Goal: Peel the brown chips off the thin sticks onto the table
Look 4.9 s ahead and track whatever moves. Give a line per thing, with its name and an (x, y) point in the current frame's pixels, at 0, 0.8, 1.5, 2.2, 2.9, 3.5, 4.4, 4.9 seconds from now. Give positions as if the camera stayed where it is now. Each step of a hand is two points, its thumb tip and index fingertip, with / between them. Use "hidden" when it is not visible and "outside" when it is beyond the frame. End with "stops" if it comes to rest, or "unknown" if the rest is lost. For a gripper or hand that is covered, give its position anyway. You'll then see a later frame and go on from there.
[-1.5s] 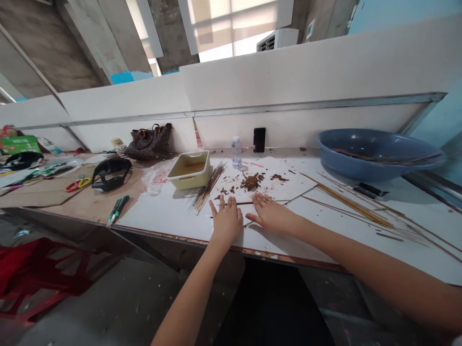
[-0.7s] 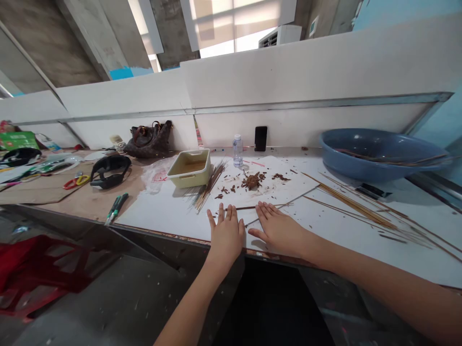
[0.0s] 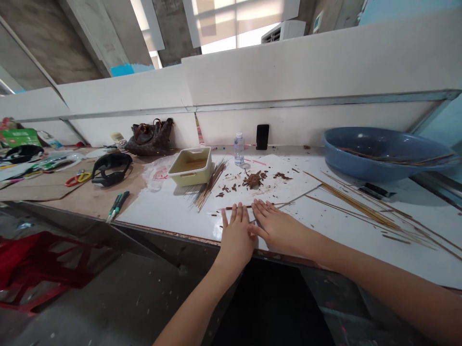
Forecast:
left hand: (250, 224)/(248, 207) (250, 219)/(249, 203) (249, 220)/(247, 205) (229, 206)/(231, 209) stops
right hand: (248, 227)/(248, 205) (247, 222)/(249, 203) (248, 222)/(249, 203) (246, 220)/(245, 204) (231, 208)/(231, 209) (230, 207)/(233, 212) (235, 208)/(235, 206) (238, 206)/(239, 210)

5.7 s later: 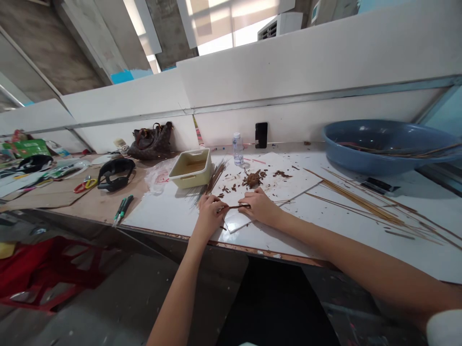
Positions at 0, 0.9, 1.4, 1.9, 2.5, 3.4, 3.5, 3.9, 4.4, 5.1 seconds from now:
thin brown-coated stick: (248, 206) (248, 205) (255, 204) (258, 202) (259, 201) (259, 202) (258, 201) (257, 202) (257, 202) (251, 202)
left hand: (227, 206)/(228, 207) (226, 207)/(228, 208) (237, 207)/(238, 209) (237, 205)/(240, 207) (238, 205)/(241, 208) (237, 204)/(239, 206) (237, 204)/(240, 207) (237, 204)/(239, 207) (236, 205)/(238, 206) (230, 206)/(233, 204)

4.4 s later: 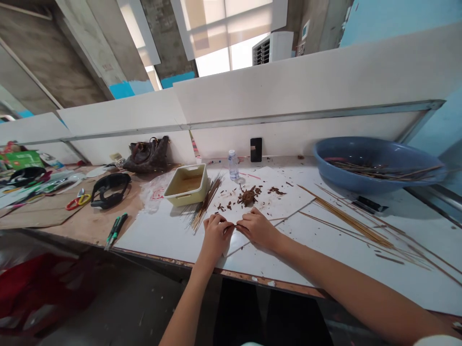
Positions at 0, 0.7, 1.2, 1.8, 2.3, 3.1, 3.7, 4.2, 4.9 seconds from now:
thin brown-coated stick: (253, 223) (247, 223) stops
left hand: (232, 225)/(234, 227) (226, 226)/(229, 224) (223, 227)/(225, 227) stops
right hand: (235, 227)/(240, 229) (239, 226)/(239, 228) (241, 224)/(243, 228) (248, 222)/(249, 228) (253, 221)/(255, 226) (262, 218)/(260, 221) stops

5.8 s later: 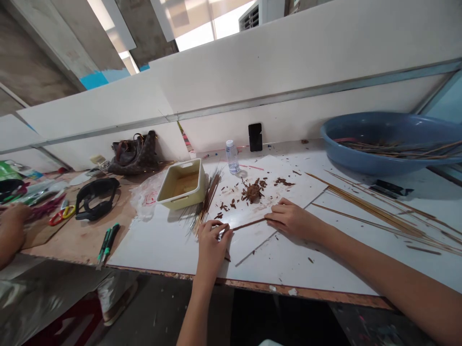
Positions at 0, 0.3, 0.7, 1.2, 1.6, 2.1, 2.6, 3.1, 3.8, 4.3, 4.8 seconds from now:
left hand: (228, 228)/(229, 227) (235, 231)/(239, 223) (236, 234)/(242, 229) (252, 238)/(253, 217) (255, 244)/(254, 222) (250, 233)/(250, 216) (251, 236)/(249, 220) (253, 248)/(254, 229) (250, 234)/(247, 217) (254, 248)/(252, 228) (246, 243)/(242, 226)
right hand: (269, 221)/(265, 221) (269, 221)/(264, 221) (269, 221)/(265, 223) (246, 244)/(246, 216) (249, 251)/(248, 222) (245, 241)/(248, 215) (251, 245)/(247, 221) (250, 257)/(253, 228) (246, 239)/(249, 216) (252, 258)/(253, 229) (275, 228)/(267, 216)

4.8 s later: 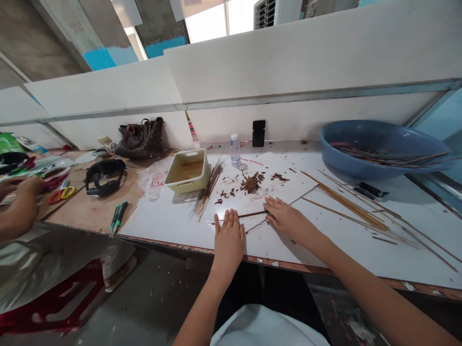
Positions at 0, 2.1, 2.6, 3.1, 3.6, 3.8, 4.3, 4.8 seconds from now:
thin brown-coated stick: (249, 215) (260, 198) stops
left hand: (240, 225)/(238, 211) (191, 160)/(188, 155) (267, 199)/(268, 193) (268, 204)/(271, 200) (263, 202)/(266, 201) (260, 204)/(263, 202) (257, 202)/(259, 201) (249, 201)/(252, 202)
right hand: (267, 215)/(261, 205) (286, 198)/(283, 202) stops

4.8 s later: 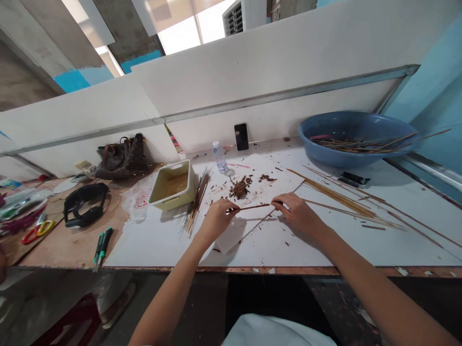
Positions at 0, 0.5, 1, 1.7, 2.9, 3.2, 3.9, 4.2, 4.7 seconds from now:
left hand: (238, 210)/(241, 211) (226, 207)/(226, 202) (220, 211)/(222, 210) (224, 214)/(226, 217) (226, 216)/(230, 215) (226, 218)/(232, 211) (220, 223)/(231, 214) (221, 223)/(232, 214) (224, 222)/(231, 218)

